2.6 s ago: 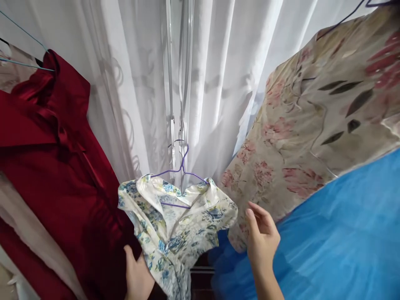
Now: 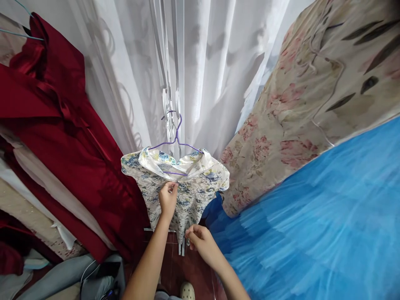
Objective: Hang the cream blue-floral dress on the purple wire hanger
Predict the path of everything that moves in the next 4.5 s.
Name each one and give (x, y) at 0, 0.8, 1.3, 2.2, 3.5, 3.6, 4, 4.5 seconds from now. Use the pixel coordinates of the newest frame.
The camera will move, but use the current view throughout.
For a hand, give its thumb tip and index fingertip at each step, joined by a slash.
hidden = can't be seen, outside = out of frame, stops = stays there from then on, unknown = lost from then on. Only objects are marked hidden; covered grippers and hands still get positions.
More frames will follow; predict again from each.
cream blue-floral dress: (178, 193) (172, 191) (169, 187) (161, 183) (212, 245) (215, 237) (168, 206) (157, 185)
purple wire hanger: (176, 152) (176, 152) (176, 152) (176, 152) (176, 152) (176, 152) (176, 152) (162, 143)
left hand: (178, 185)/(176, 186) (172, 166)/(173, 169) (172, 160)/(174, 161) (120, 155)/(108, 152) (205, 261)/(203, 240) unknown
right hand: (186, 232)/(187, 239) (176, 202)/(179, 209) (184, 184)/(184, 195) (171, 182)/(168, 196) (216, 203)/(212, 204) (227, 187)/(226, 188) (198, 160)/(196, 160) (197, 159)/(194, 157)

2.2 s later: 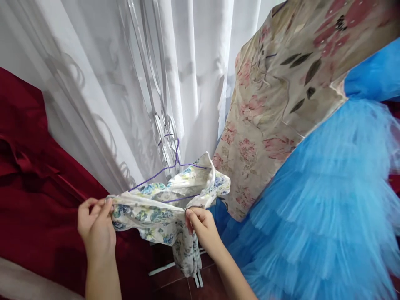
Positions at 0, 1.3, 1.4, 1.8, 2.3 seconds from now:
cream blue-floral dress: (175, 215) (249, 265) (251, 255) (192, 241) (172, 218)
purple wire hanger: (176, 177) (176, 177) (176, 177) (176, 177) (168, 170)
left hand: (116, 197)/(99, 198) (247, 289)/(234, 261) unknown
right hand: (185, 210)/(187, 228) (238, 217)/(235, 219) (241, 195)/(239, 197) (207, 176)/(203, 177) (206, 176)/(201, 174)

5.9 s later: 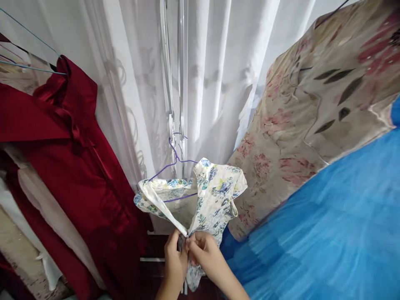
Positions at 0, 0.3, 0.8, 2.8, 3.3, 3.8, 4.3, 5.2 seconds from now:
cream blue-floral dress: (197, 212) (188, 208) (174, 216) (206, 282) (204, 245) (172, 215) (169, 212) (163, 278)
purple wire hanger: (177, 173) (177, 173) (177, 173) (177, 173) (177, 173) (170, 165) (172, 167) (179, 218)
left hand: (189, 238)/(186, 231) (184, 232)/(183, 239) (168, 223)/(170, 221) unknown
right hand: (187, 240)/(190, 250) (189, 202)/(187, 211) (185, 172)/(183, 178) (207, 251)/(206, 260) (217, 176)/(216, 178) (206, 177)/(200, 173) (218, 180)/(218, 186) unknown

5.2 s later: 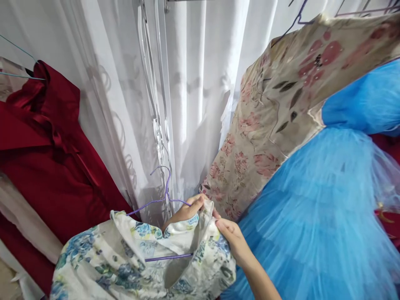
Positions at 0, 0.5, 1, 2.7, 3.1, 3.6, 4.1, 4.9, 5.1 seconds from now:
cream blue-floral dress: (150, 271) (164, 228) (170, 221) (169, 213) (188, 214) (186, 204) (180, 198) (183, 202) (185, 203)
purple wire hanger: (166, 215) (168, 165) (166, 170) (172, 165) stops
left hand: (202, 199)/(208, 202) (117, 216)/(129, 211) (136, 235)/(140, 231) unknown

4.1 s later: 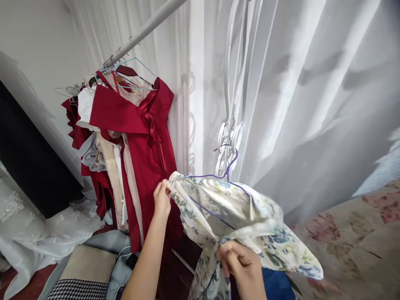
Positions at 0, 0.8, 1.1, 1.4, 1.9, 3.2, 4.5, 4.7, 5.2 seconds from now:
cream blue-floral dress: (225, 233) (230, 242) (233, 244) (247, 282) outside (222, 243) hidden hidden hidden
left hand: (169, 179)/(170, 184) (169, 183)/(170, 187) (178, 197)/(177, 201) (222, 243)/(221, 249) outside (184, 172)/(182, 171) unknown
right hand: (224, 247)/(221, 263) (218, 260)/(223, 281) (218, 257)/(219, 272) (223, 288)/(220, 269) outside (272, 225)/(259, 217) unknown

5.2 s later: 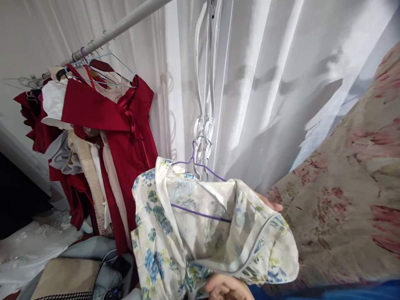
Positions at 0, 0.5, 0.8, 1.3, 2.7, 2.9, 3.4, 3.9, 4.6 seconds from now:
cream blue-floral dress: hidden (195, 241) (197, 237) (197, 234) (200, 216) (192, 208) (203, 245) (224, 269) (198, 233)
purple wire hanger: hidden hidden (198, 178) (191, 172) stops

